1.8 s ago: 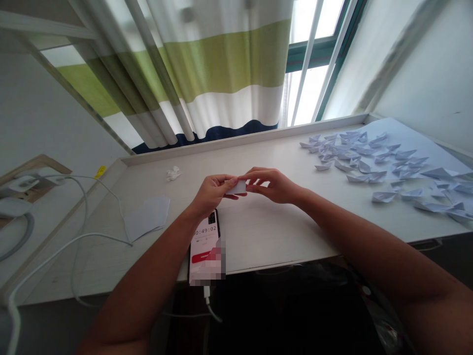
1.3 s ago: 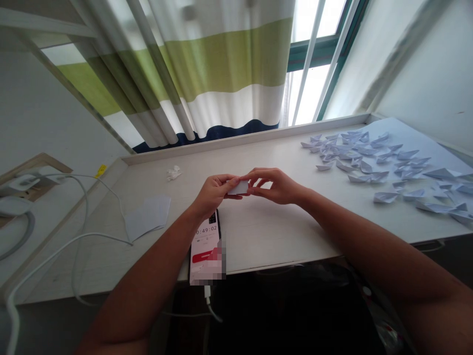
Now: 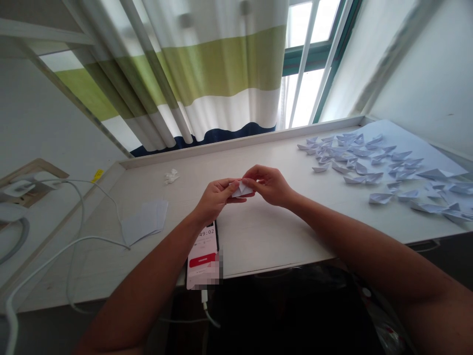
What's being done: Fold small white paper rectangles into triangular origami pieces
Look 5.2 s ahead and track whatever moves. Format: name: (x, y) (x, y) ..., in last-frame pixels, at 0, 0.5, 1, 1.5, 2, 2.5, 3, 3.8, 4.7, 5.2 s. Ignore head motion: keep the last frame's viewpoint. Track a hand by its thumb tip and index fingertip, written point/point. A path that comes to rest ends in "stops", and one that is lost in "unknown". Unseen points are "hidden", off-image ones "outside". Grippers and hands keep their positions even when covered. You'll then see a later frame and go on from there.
small white folded paper: (242, 189) (239, 187) (243, 187) (241, 185) (239, 185) (240, 185) (240, 186) (240, 175) stops
left hand: (242, 180)/(248, 182) (237, 178)/(245, 178) (241, 180)/(247, 180) (241, 179)/(244, 177) (241, 179)/(236, 181) (238, 180)/(239, 182) (239, 181)/(239, 185) (238, 178)/(237, 172) (242, 183)/(240, 181) (243, 186)/(230, 176)
right hand: (241, 181)/(242, 182) (241, 182)/(240, 181) (240, 180)/(241, 181) (237, 180)/(244, 182) (237, 180)/(238, 182) (238, 180)/(240, 183) (234, 184)/(244, 193) (239, 178)/(244, 183) (237, 182)/(242, 183) (239, 183)/(247, 179)

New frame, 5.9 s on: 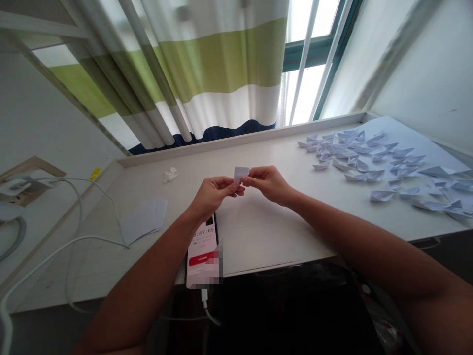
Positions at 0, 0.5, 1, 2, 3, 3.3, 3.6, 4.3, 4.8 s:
small white folded paper: (242, 174) (242, 174) (242, 179) (239, 181) (235, 179) (236, 183) (236, 187) stops
left hand: (244, 183)/(242, 184) (244, 184)/(244, 187) (243, 186)/(241, 187) (239, 178)/(238, 177) (239, 179)/(231, 175) (239, 178)/(236, 179) stops
right hand: (238, 180)/(245, 185) (237, 181)/(248, 187) (241, 182)/(236, 171) (241, 180)/(237, 182) (234, 182)/(239, 183) (234, 184)/(242, 185) (235, 184)/(240, 185) (240, 197)/(233, 190) (240, 198)/(235, 194)

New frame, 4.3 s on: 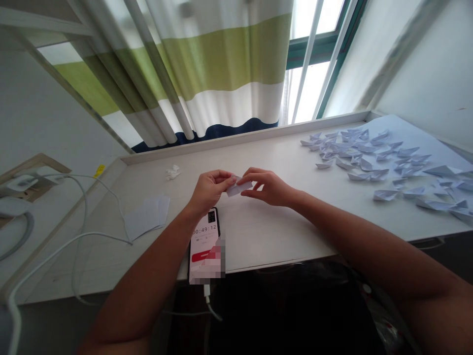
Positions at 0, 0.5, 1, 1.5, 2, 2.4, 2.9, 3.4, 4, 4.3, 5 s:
small white folded paper: (239, 188) (239, 188) (241, 189) (242, 185) (238, 182) (239, 178) (240, 178) (241, 182) (242, 188) (241, 190) (242, 183)
left hand: (242, 178)/(236, 178) (245, 185)/(239, 178) (247, 185)/(246, 180) (247, 184)/(245, 182) (246, 181)/(235, 175) (246, 183)/(240, 177) (243, 181)/(243, 173) (242, 180)/(243, 180) (247, 182)/(244, 186) (246, 185)/(245, 189) (242, 180)/(241, 178)
right hand: (242, 195)/(236, 188) (242, 196)/(238, 192) (242, 185)/(243, 188) (239, 182)/(244, 182) (240, 179)/(244, 178) (240, 183)/(238, 177) (241, 181)/(239, 178) (240, 180)/(242, 181) (241, 181)/(242, 186) (240, 185)/(240, 181) (243, 189)/(236, 182)

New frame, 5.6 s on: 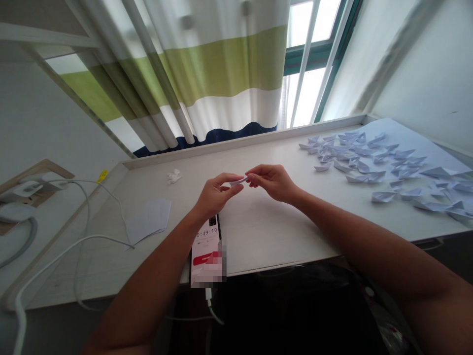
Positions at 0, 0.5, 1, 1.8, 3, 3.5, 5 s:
left hand: (245, 186)/(245, 179) (241, 178)/(237, 177) (243, 181)/(240, 179) (245, 184)/(241, 180) (244, 184)/(242, 184) (245, 183)/(236, 177) (236, 176)/(231, 171)
right hand: (245, 178)/(244, 180) (246, 179)/(241, 175) (242, 180)/(245, 181) (240, 184)/(243, 177) (239, 185)/(242, 176) (239, 186)/(240, 185) (243, 179)/(242, 179)

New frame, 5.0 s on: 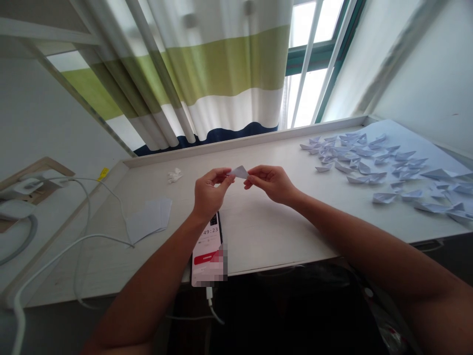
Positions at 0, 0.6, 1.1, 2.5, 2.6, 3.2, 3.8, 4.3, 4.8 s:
small white folded paper: (239, 173) (240, 174) (240, 175) (242, 176) (241, 176) (241, 183) (243, 182) (242, 183) (239, 185)
left hand: (238, 175)/(233, 170) (238, 176)/(232, 175) (237, 176)/(237, 176) (240, 180)/(236, 172) (241, 183)/(236, 174) (247, 190)/(245, 175) (249, 191)/(245, 176) (248, 184)/(248, 175) (249, 185)/(246, 175)
right hand: (245, 178)/(243, 178) (245, 178)/(244, 178) (245, 178)/(245, 178) (246, 176)/(247, 176) (247, 176)/(248, 176) (243, 182)/(246, 180) (243, 185)/(242, 182) (244, 185)/(239, 180) (243, 187)/(233, 181)

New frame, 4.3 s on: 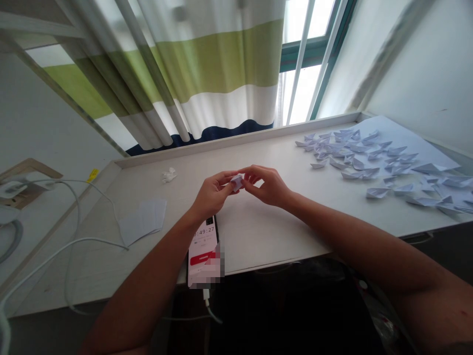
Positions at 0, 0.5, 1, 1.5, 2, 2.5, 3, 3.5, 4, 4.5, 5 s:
left hand: (243, 183)/(243, 173) (244, 183)/(241, 174) (240, 183)/(235, 172) (249, 191)/(240, 179) (250, 188)/(247, 192) (237, 174)/(239, 178) (243, 183)/(243, 176) (243, 181)/(242, 179) (243, 182)/(238, 177) (242, 181)/(237, 181) (244, 183)/(240, 187)
right hand: (239, 183)/(234, 179) (239, 186)/(228, 180) (241, 186)/(232, 185) (236, 181)/(239, 184) (239, 176)/(243, 183) (239, 189)/(234, 183) (239, 179)/(244, 184) (239, 176)/(240, 176) (239, 175)/(241, 180) (237, 179)/(237, 180) (237, 180)/(238, 185)

